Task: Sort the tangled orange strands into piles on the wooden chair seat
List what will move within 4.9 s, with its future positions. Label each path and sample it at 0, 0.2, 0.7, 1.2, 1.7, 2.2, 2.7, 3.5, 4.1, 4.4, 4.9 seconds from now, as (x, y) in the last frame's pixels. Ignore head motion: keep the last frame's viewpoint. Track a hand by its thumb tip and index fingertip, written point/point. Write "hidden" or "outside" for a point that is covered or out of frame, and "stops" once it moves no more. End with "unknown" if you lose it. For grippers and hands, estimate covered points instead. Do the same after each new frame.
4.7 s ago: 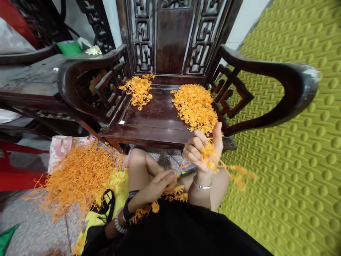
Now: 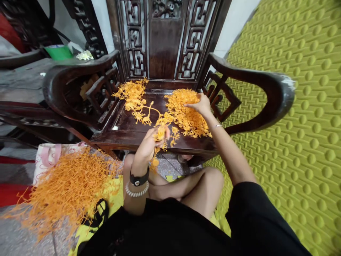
orange branched plastic sprig: (159, 129) (160, 127) (169, 142) (159, 130) (169, 131) (151, 132) (153, 124) (155, 116) (201, 102) (185, 112) (181, 135)
left hand: (166, 124)/(165, 138) (168, 126)/(165, 133) (168, 128)/(167, 133) (167, 133)/(161, 144) (167, 126)/(162, 139) (149, 130)/(144, 149) unknown
right hand: (184, 101)/(193, 99) (187, 100)/(192, 105) (172, 126)/(161, 125) (159, 122)/(161, 128) (165, 105)/(174, 107) (189, 68)/(195, 76) (198, 96)/(201, 106) (153, 113)/(151, 102) (209, 82)/(187, 101) (191, 94)/(181, 111) (187, 98)/(196, 99)

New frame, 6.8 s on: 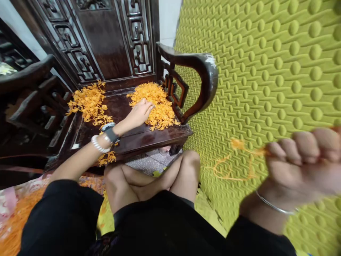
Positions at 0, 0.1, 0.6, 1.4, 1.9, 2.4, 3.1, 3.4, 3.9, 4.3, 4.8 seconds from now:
orange branched plastic sprig: hidden (227, 157) (175, 167) (145, 156) (186, 176) (113, 162) hidden hidden hidden hidden hidden
orange branched plastic sprig: (108, 146) (108, 146) (108, 146) (108, 146) (108, 146) (108, 146) (108, 146) (106, 141) (107, 154) (131, 167) (130, 157)
left hand: (153, 108)/(155, 109) (158, 109)/(159, 106) (188, 176)/(190, 182) (167, 161)/(155, 175) (157, 191)/(145, 213) (108, 188)/(104, 209) outside/(19, 253) (25, 217)/(14, 221) (107, 161)/(95, 149) (123, 176)/(125, 190) (120, 174)/(124, 189)

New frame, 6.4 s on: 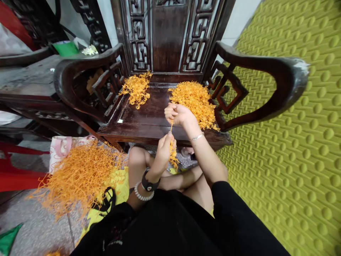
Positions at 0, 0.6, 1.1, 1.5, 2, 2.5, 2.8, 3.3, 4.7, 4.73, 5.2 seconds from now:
orange branched plastic sprig: (172, 142) (170, 133) (161, 133) (156, 139) (148, 148) (165, 151) (165, 151) (152, 143) (175, 144) (176, 144) (175, 137)
left hand: (172, 129)/(170, 141) (168, 129)/(166, 143) (162, 133)/(158, 146) unknown
right hand: (167, 104)/(176, 108) (173, 86)/(182, 90) (167, 85)/(175, 85) unknown

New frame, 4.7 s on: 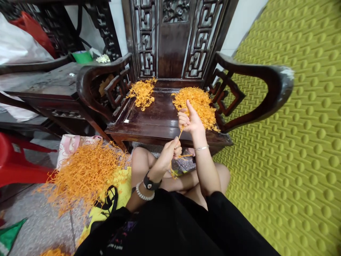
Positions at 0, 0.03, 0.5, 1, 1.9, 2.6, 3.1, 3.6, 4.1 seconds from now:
orange branched plastic sprig: (178, 142) (178, 142) (178, 136) (156, 140) (168, 131) (148, 136) hidden hidden hidden
left hand: (181, 135)/(175, 147) (181, 133)/(176, 146) (179, 129)/(174, 141) (163, 135)/(158, 146) (168, 128)/(166, 138) (146, 135)/(150, 144) (96, 148)/(85, 155) (133, 132)/(136, 133) (198, 133)/(201, 125)
right hand: (186, 101)/(187, 111) (186, 99)/(188, 111) (182, 93)/(188, 103) unknown

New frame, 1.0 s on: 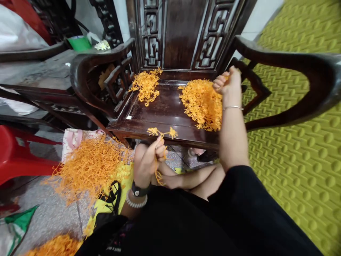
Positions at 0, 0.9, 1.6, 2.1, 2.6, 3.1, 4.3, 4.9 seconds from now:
orange branched plastic sprig: (161, 142) (174, 132) (151, 138) hidden hidden hidden hidden hidden
left hand: (168, 137)/(163, 149) (174, 128)/(172, 140) (149, 137)/(154, 147) (98, 146)/(88, 153) (135, 132)/(139, 132) (208, 133)/(211, 124) (204, 91)/(206, 98) (219, 89)/(213, 103)

